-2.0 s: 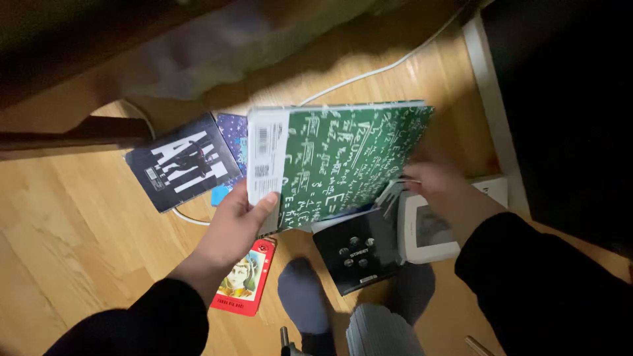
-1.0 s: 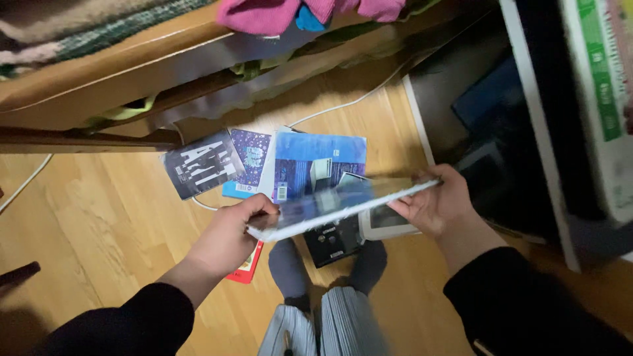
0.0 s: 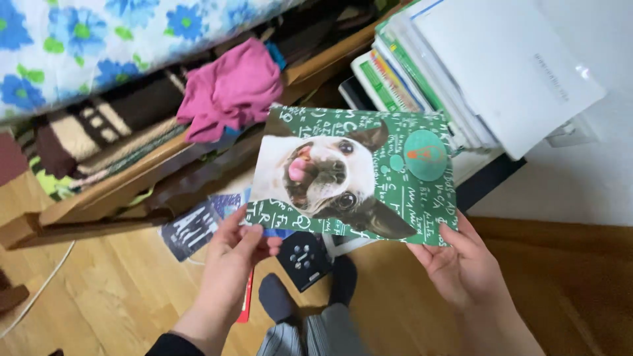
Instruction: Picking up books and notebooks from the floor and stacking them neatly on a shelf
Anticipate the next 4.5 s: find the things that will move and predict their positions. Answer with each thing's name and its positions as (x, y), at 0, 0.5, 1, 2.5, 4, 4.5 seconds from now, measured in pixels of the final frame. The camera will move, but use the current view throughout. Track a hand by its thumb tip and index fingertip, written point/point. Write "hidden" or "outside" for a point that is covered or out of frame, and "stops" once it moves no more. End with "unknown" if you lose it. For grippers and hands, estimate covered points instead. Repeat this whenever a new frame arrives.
green notebook with dog cover: (353, 174) (516, 99) (537, 35) (488, 50) stops
blue Headway workbook: (277, 233) (277, 233) (277, 233) (277, 233) (281, 201) (283, 204)
left hand: (257, 227)/(245, 205) (413, 127)/(389, 109) (476, 57)/(429, 43) (297, 241)/(296, 235) (266, 224)/(249, 219) (268, 226)/(265, 217)
right hand: (441, 223)/(433, 194) (555, 193)/(558, 179) (539, 128)/(543, 118) (359, 213)/(358, 207) (308, 206)/(321, 192) (310, 202)/(313, 199)

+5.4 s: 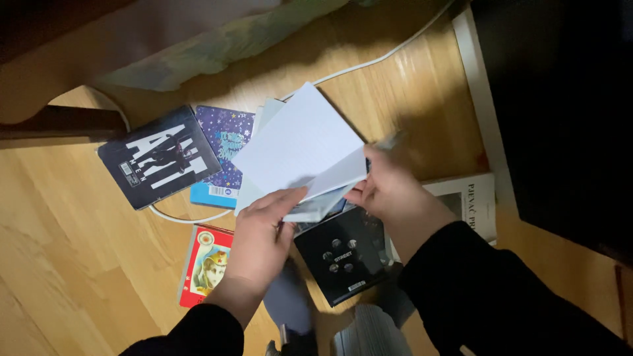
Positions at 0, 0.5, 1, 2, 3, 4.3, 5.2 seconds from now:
blue Headway workbook: (316, 168) (340, 203) (371, 264) hidden hidden hidden hidden
left hand: (287, 221)/(306, 191) (271, 248)/(243, 205) (241, 266)/(240, 245) unknown
right hand: (357, 140)/(352, 153) (365, 188)/(362, 192) (427, 235)/(417, 219) unknown

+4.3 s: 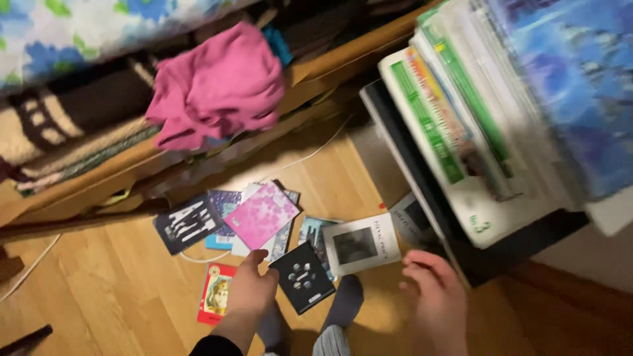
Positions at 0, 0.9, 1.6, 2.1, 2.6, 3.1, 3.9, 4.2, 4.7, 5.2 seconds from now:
pale Naš Jezik textbook: (272, 237) (272, 237) (273, 229) (274, 230) (272, 240) (284, 276) (318, 267) (383, 258) (416, 287) (480, 183)
left hand: (271, 273)/(265, 253) (236, 248)/(235, 242) (248, 241)/(245, 229) (247, 235)/(247, 234) (239, 247)/(242, 249) (244, 285)/(244, 281) (239, 229)/(253, 234) (325, 257)/(332, 244) (354, 258)/(364, 253) (337, 89)/(356, 130)
right hand: (406, 271)/(409, 257) (304, 239)/(303, 237) (287, 231)/(297, 226) (297, 233)/(301, 231) (303, 249)/(310, 245) (316, 273)/(326, 272) (364, 263)/(363, 258) (439, 248)/(428, 220) (537, 260)/(540, 233) (596, 214)/(583, 185)

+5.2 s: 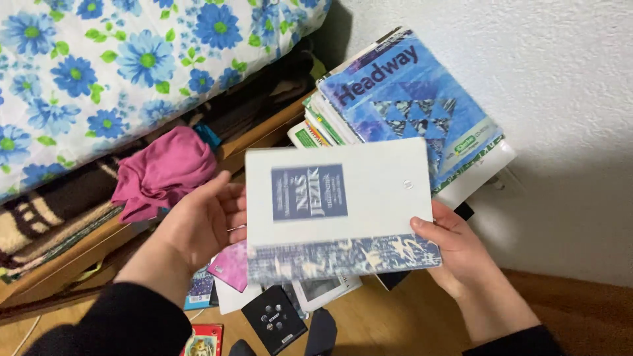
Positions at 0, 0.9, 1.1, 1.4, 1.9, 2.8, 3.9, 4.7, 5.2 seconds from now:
pale Naš Jezik textbook: (341, 211) (410, 175) (443, 164) (440, 158) (431, 151) hidden hidden hidden hidden
white Medicinska Psihologija booklet: (237, 295) (237, 295) (237, 295) (237, 295) (237, 295) (237, 295) (245, 286) (241, 288) (247, 286)
left hand: (227, 172)/(250, 192) (374, 172)/(380, 166) (386, 166)/(399, 167) (365, 174)/(343, 160) (364, 201)/(351, 167) (223, 327)/(223, 315) (236, 305)/(227, 296) (240, 313)/(235, 290) (249, 310)/(252, 283)
right hand: (405, 218)/(402, 201) (457, 229)/(444, 204) (462, 223)/(462, 205) (443, 208)/(453, 194) (436, 215)/(449, 201) (293, 296)/(291, 291) (265, 284)/(270, 276) (255, 282)/(264, 284) (253, 280)/(262, 284)

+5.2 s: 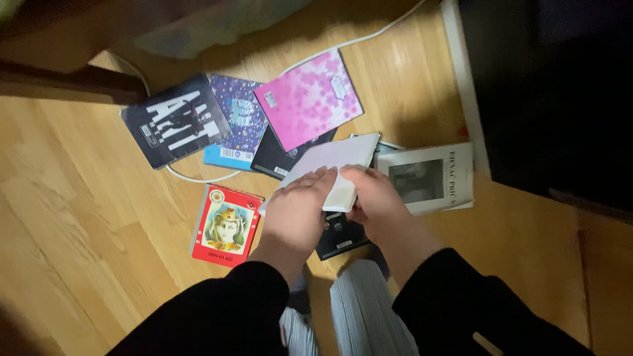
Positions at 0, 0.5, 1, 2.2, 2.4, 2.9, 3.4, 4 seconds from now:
white Medicinska Psihologija booklet: (326, 173) (392, 167) (516, 160) hidden hidden hidden hidden hidden
left hand: (320, 209)/(333, 171) (368, 195)/(358, 172) (572, 231)/(457, 155) unknown
right hand: (339, 166)/(344, 175) (407, 191)/(410, 190) (576, 198)/(542, 185) unknown

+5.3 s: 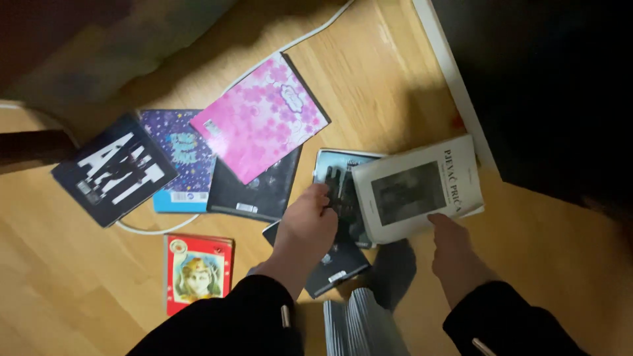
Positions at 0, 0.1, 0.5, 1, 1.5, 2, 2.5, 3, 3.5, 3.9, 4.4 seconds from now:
white Pjevač Priča book: (417, 190) (418, 188) (418, 185) (399, 160) (375, 184) (379, 230) outside hidden hidden hidden hidden
left hand: (326, 209)/(324, 189) (337, 198)/(338, 181) (367, 186)/(365, 156) (361, 175)/(344, 173) (336, 197)/(329, 189) (316, 246)/(307, 228) (303, 352)/(295, 296) unknown
right hand: (430, 215)/(436, 223) (431, 232)/(437, 217) (430, 203)/(425, 206) (405, 188)/(403, 194) (401, 218)/(417, 180) (432, 195)/(437, 224) (607, 280)/(524, 292) unknown

